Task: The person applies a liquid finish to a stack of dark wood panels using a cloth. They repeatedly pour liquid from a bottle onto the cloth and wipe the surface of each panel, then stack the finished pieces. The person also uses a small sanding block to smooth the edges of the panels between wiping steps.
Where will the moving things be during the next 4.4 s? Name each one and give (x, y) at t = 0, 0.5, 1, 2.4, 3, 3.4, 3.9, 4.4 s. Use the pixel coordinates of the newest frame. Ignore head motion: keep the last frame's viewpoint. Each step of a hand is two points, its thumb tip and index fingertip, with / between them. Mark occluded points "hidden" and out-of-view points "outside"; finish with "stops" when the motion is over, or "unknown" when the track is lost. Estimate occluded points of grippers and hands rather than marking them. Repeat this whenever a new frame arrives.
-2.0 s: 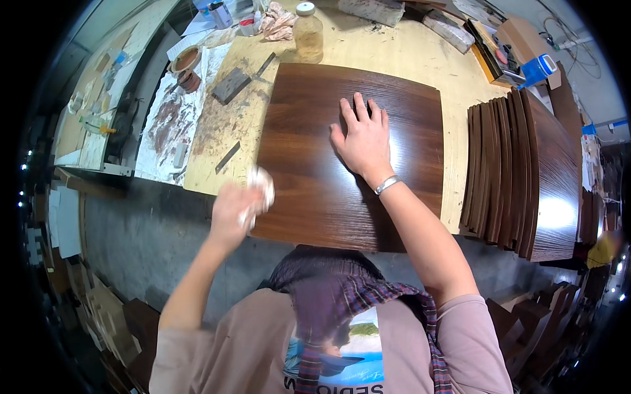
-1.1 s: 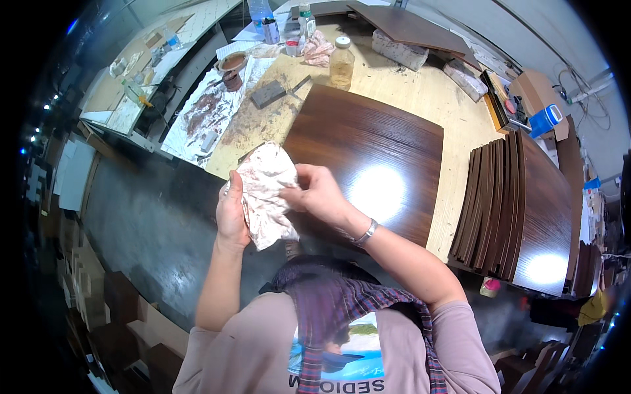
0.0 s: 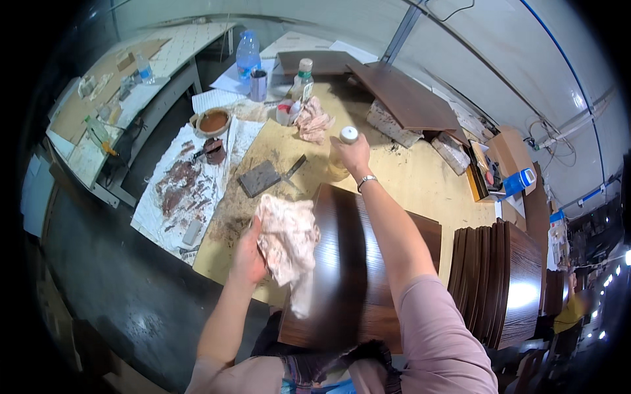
stained white wiping cloth: (289, 243) (291, 231) (293, 234) (287, 228) (303, 200) (320, 200) (328, 244) (273, 305)
left hand: (256, 216)/(279, 209) (261, 200)/(281, 195) (264, 207)/(285, 201) (289, 254)/(289, 242) (324, 215)/(332, 201) (329, 212)/(339, 201) (361, 259)/(367, 250) (278, 310)/(284, 299)
right hand: (328, 145)/(337, 142) (302, 181)/(301, 177) (308, 176)/(306, 172) (415, 240)/(437, 228) (411, 242)/(434, 230) (410, 242)/(432, 230) (411, 240)/(434, 230) (411, 234)/(434, 224)

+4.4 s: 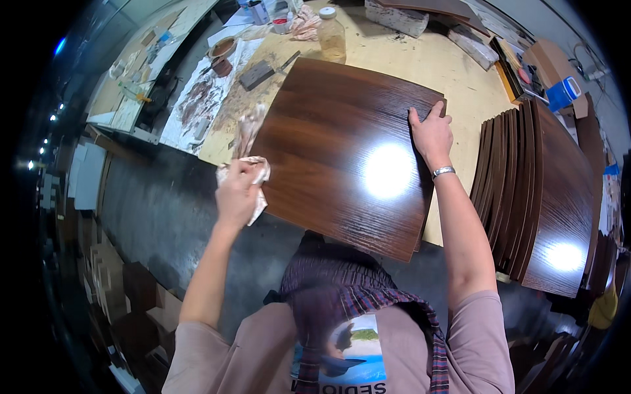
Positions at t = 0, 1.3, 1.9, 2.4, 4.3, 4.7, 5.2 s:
stained white wiping cloth: (248, 175) (290, 182) (244, 234) (246, 195) (215, 204) (327, 201) (365, 194)
left hand: (254, 181)/(260, 170) (346, 205)/(353, 189) (230, 208)/(231, 191) (249, 191)/(253, 182) (202, 160)/(209, 156) (376, 241)/(400, 215) (392, 171)/(414, 154)
right hand: (412, 110)/(445, 104) (415, 108)/(446, 103) (416, 108)/(447, 102) (420, 109)/(449, 103) (424, 116)/(452, 112) (421, 153)/(430, 161) (426, 157)/(426, 165)

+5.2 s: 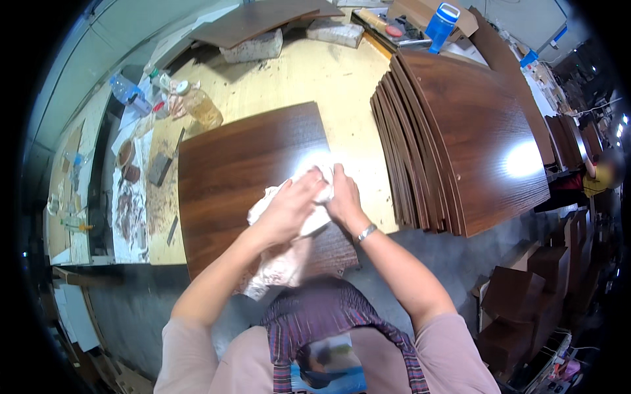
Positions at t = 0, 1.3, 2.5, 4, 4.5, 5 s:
stained white wiping cloth: (286, 231) (236, 247) (190, 291) (258, 182) stops
small light gray sanding block: (143, 233) (143, 233) (143, 233) (161, 258) (204, 305) (193, 301)
glossy dark wood panel: (261, 192) (270, 194) (280, 185) (249, 201) (250, 208) (250, 206)
left hand: (299, 199)/(311, 174) (270, 260)/(266, 240) (184, 281)/(181, 273) (166, 267)/(158, 259) (216, 306)/(202, 303) (208, 302)/(196, 298)
right hand: (327, 168)/(334, 173) (345, 159)/(349, 168) (336, 159)/(344, 147) (252, 186)/(245, 173) (245, 186)/(243, 175) (245, 185)/(243, 175)

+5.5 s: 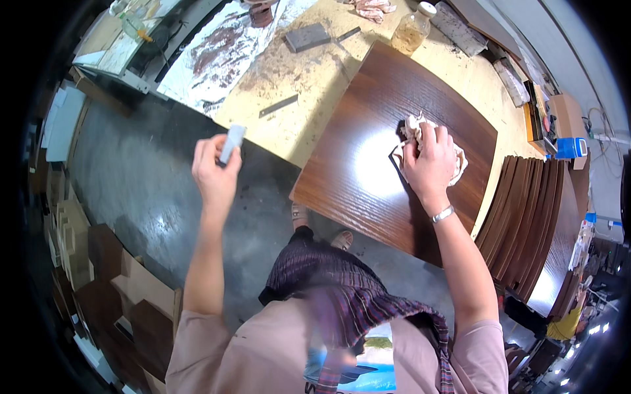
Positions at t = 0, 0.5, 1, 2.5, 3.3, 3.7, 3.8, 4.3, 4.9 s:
stained white wiping cloth: (426, 146) (381, 144) (379, 183) (267, 133) (397, 128) (364, 120) (350, 120) (355, 106) (361, 107)
white-capped bottle of amber liquid: (412, 30) (412, 30) (412, 30) (412, 30) (412, 30) (412, 30) (412, 30) (401, 22) (440, 31)
small light gray sanding block: (232, 144) (214, 75) stops
glossy dark wood panel: (396, 151) (411, 143) (407, 154) (406, 150) (413, 144) stops
left hand: (235, 150)/(228, 139) (367, 200)/(385, 155) (354, 171)/(370, 162) (238, 127)/(264, 128) (368, 147)/(376, 93) (345, 124)/(354, 108) (343, 120)/(349, 103) (338, 90)/(339, 75) (350, 85)/(354, 69)
right hand: (413, 143)/(421, 129) (388, 167)/(413, 132) (384, 244)/(397, 204) (377, 229)/(393, 188) (423, 107)/(412, 124) (427, 83)/(428, 96) (418, 70)/(422, 75) (381, 24)/(386, 16) (389, 58)/(388, 56)

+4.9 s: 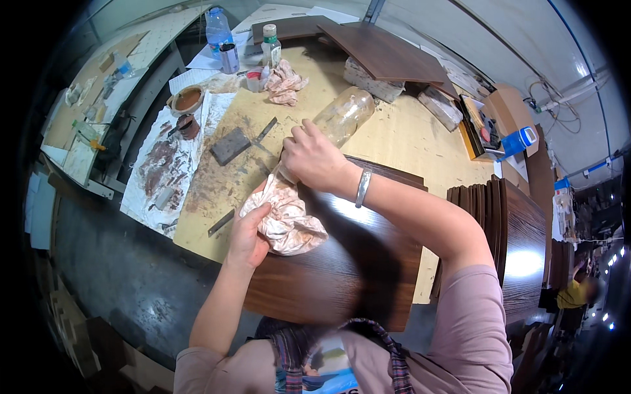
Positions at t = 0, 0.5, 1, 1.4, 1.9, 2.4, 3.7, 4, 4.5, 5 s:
stained white wiping cloth: (285, 219) (230, 237) (282, 241) (278, 225) (273, 171) (275, 150) (303, 196) (211, 219) (353, 224) (371, 230)
glossy dark wood panel: (337, 244) (337, 244) (344, 229) (352, 231) (346, 229) (344, 229) (348, 233) (345, 238) (348, 235) (361, 240)
left hand: (269, 203)/(273, 180) (234, 275)/(248, 250) (273, 276)/(290, 248) (272, 249)/(285, 227) (273, 187)/(281, 169) (275, 170)/(285, 156) (316, 235)/(327, 209) (217, 214)/(220, 210) (370, 261)/(393, 240) (398, 268)/(419, 248)
right hand: (300, 161)/(300, 157) (316, 106)/(325, 101) (354, 159)/(362, 165) (352, 156)/(364, 170) (346, 158)/(359, 170) (345, 158)/(357, 170) (346, 158)/(357, 169) (364, 163)/(377, 154) (409, 271)/(407, 273) (423, 270)/(405, 279)

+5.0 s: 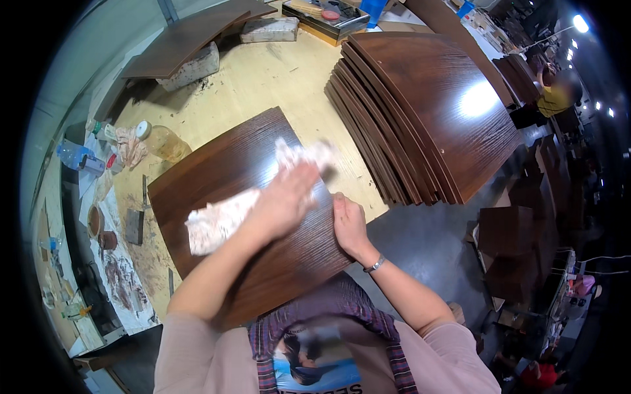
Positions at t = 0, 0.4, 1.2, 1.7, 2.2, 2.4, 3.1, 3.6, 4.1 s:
stained white wiping cloth: (256, 197) (241, 175) (186, 218) (248, 299) (195, 279) (202, 281) (197, 301) (194, 316) (185, 279)
glossy dark wood panel: (251, 215) (250, 214) (253, 214) (246, 211) (251, 206) (253, 206) (242, 219) (232, 225) hidden
left hand: (314, 207)/(318, 173) (296, 167)/(296, 137) (207, 242)/(197, 217) (271, 307)/(275, 292) (216, 305)/(210, 292) (213, 307)/(209, 293) (217, 319)/(212, 301) (186, 305)/(177, 295) (202, 308)/(201, 292)
right hand: (337, 191)/(334, 210) (338, 193)/(333, 209) (336, 188)/(335, 204) (329, 184)/(338, 194) (323, 188)/(346, 196) (324, 193)/(346, 197) (241, 238)/(232, 206) (231, 252)/(220, 220) unknown

